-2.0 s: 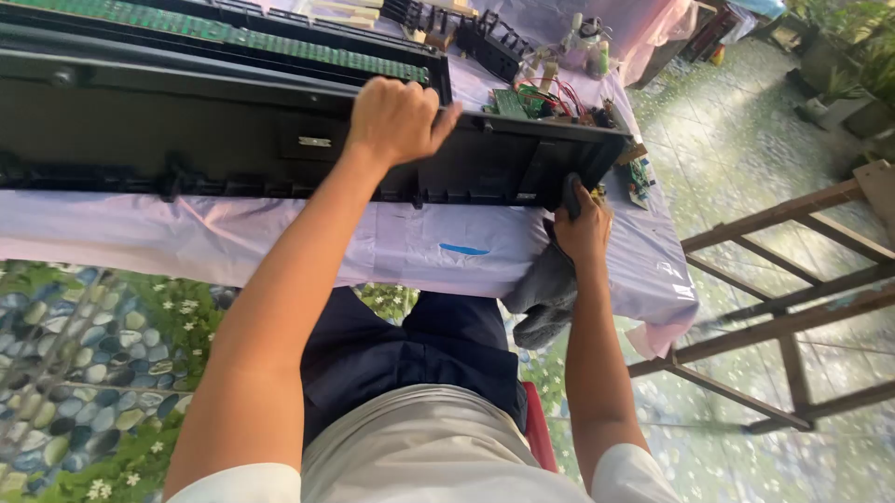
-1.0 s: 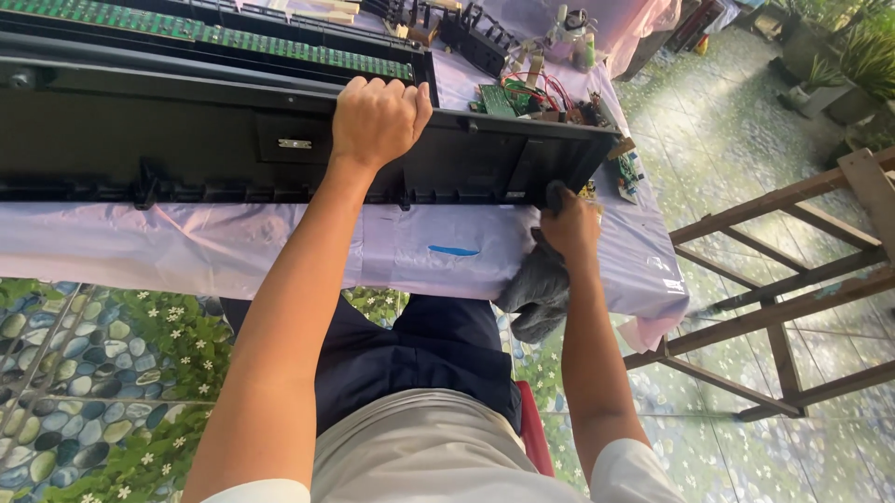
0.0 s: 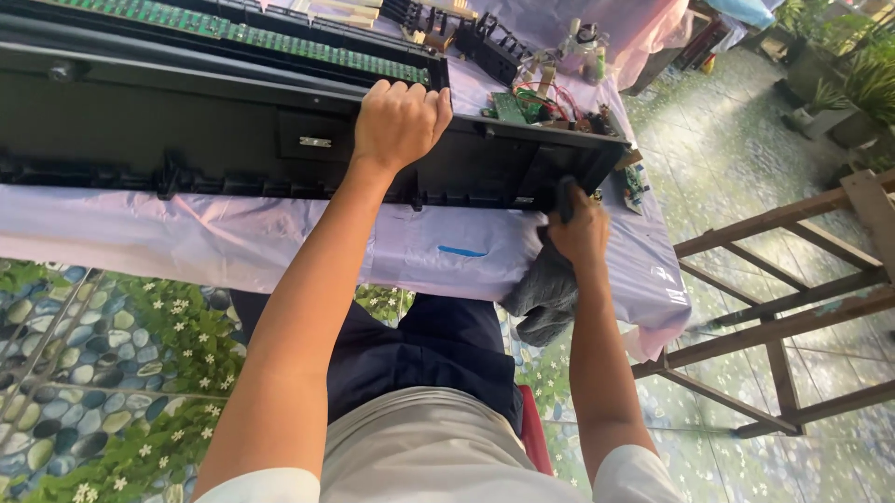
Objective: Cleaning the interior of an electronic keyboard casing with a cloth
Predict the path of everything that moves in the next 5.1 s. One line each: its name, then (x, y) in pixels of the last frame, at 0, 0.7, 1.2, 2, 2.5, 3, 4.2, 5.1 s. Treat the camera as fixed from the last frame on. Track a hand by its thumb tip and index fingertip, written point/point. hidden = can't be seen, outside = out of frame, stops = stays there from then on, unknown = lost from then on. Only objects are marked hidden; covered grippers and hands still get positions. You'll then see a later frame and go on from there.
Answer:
gray cleaning cloth: (544, 286) (542, 287) (540, 286) (538, 286) (534, 290) (532, 286) (532, 287) (521, 284)
right hand: (556, 214)/(569, 185) (552, 221)/(558, 196) (539, 224)/(548, 192) (539, 218)/(547, 189) (537, 223)/(542, 214) (530, 213)/(546, 186) (536, 217)/(546, 189) (515, 220)/(519, 206)

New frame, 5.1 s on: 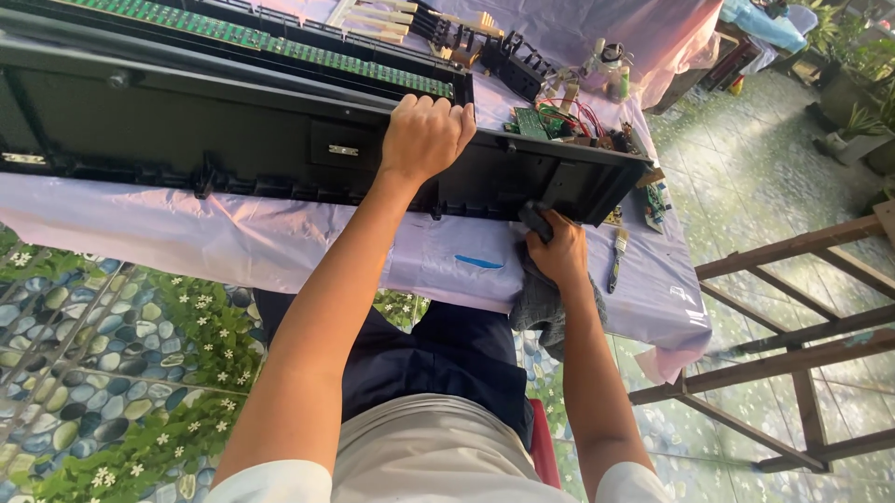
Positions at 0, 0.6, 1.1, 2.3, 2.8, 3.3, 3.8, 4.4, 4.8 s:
gray cleaning cloth: (538, 298) (537, 296) (530, 297) (514, 293) (513, 282) (491, 265) (472, 272) (467, 282) (466, 283)
right hand: (534, 234)/(539, 220) (532, 235)/(536, 216) (520, 237)/(524, 205) (499, 237)/(495, 210) (513, 208)/(521, 183) (503, 164)/(512, 162) (461, 180)/(471, 168) (451, 224)/(450, 209) (452, 231)/(453, 219)

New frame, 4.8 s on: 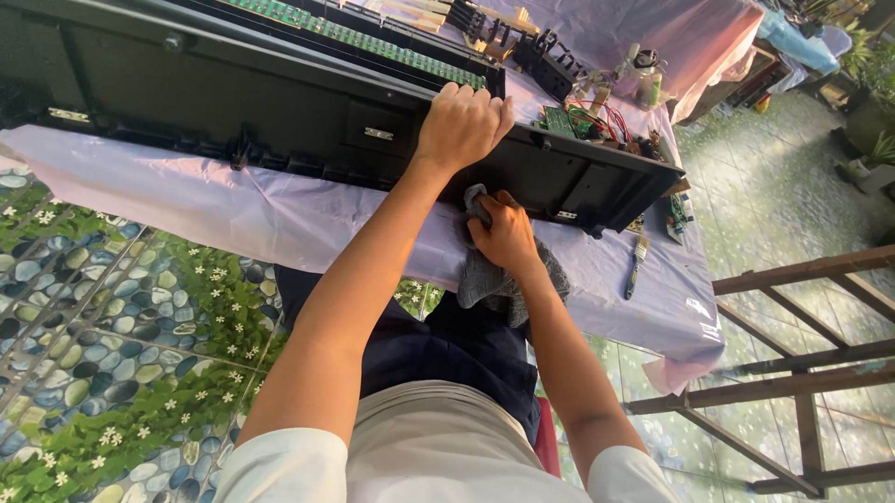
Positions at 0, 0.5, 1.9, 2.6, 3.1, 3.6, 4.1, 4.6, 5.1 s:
gray cleaning cloth: (487, 275) (488, 275) (491, 281) (497, 282) (502, 283) (513, 267) (521, 266) stops
right hand: (477, 221)/(479, 210) (478, 213)/(479, 194) (488, 218)/(489, 201) (497, 220)/(504, 197) (507, 214)/(511, 200) (544, 188)/(556, 165) (555, 179)/(568, 173) (549, 202)/(560, 193) (546, 208)/(557, 193)

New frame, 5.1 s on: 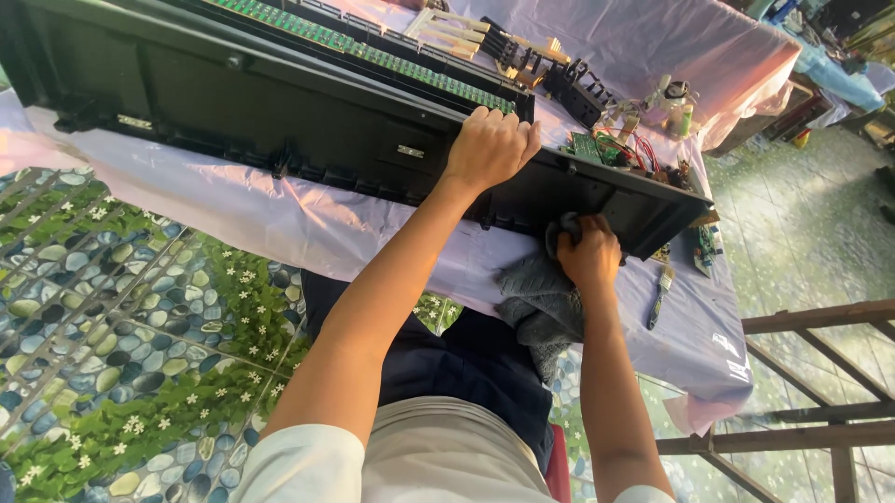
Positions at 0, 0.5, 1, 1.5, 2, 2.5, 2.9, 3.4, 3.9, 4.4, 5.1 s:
gray cleaning cloth: (540, 296) (540, 299) (550, 298) (555, 299) (563, 301) (578, 303) (592, 286) (582, 302) (576, 309) (576, 305) (568, 306)
right hand: (567, 234)/(579, 220) (570, 236)/(583, 226) (590, 244)/(603, 231) (600, 244)/(612, 247) (609, 247)/(628, 249) (632, 239)/(657, 231) (660, 222)/(680, 213) (633, 255)/(640, 266) (623, 264)/(637, 251) (615, 256)/(632, 245) (596, 253)/(617, 229)

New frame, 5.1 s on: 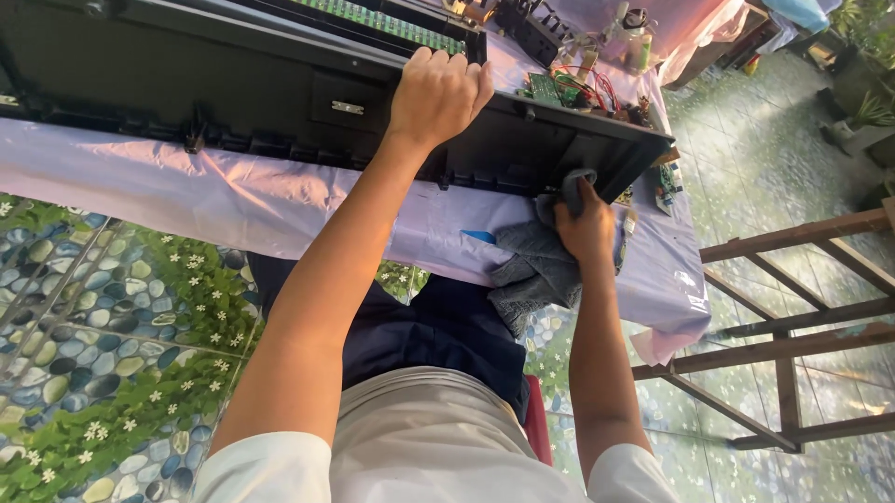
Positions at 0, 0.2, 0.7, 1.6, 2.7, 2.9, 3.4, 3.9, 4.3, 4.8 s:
gray cleaning cloth: (536, 261) (539, 262) (531, 263) (534, 249) (521, 254) (518, 260) (527, 261) (509, 259) (505, 264) (494, 271)
right hand: (560, 205)/(580, 177) (569, 203)/(585, 211) (557, 204)/(575, 174) (566, 183)/(593, 145) (532, 185)/(564, 154) (528, 201)/(545, 183) (555, 196)/(564, 186) (503, 193)/(516, 172) (508, 192)/(521, 192) (479, 202)/(480, 178)

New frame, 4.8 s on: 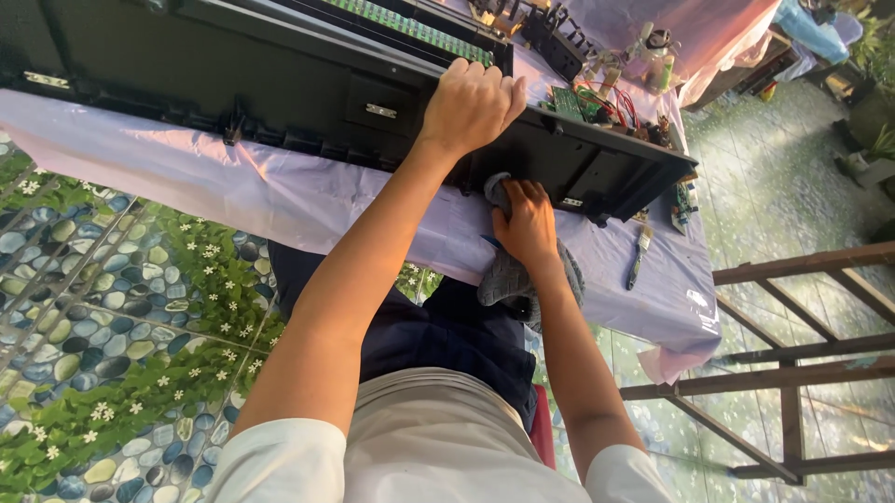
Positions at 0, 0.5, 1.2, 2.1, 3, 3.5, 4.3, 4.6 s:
gray cleaning cloth: (512, 278) (504, 272) (504, 270) (520, 269) (473, 225) (473, 231) (440, 232) (495, 228)
long black keyboard casing panel: (347, 94) (341, 92) (343, 93) (339, 91) (329, 89) stops
left hand: (528, 83)/(491, 104) (526, 82)/(489, 103) (528, 83)/(494, 104) (524, 85)/(492, 91) (418, 28)/(369, 62) (419, 29)/(363, 68) (420, 33)/(366, 69) (418, 31)/(358, 66)
right hand: (501, 209)/(504, 186) (503, 198)/(506, 168) (481, 208)/(483, 191) (435, 221)/(435, 190) (402, 173)/(401, 137) (404, 184)/(397, 149) (441, 134)/(432, 105) (563, 174)/(577, 142)

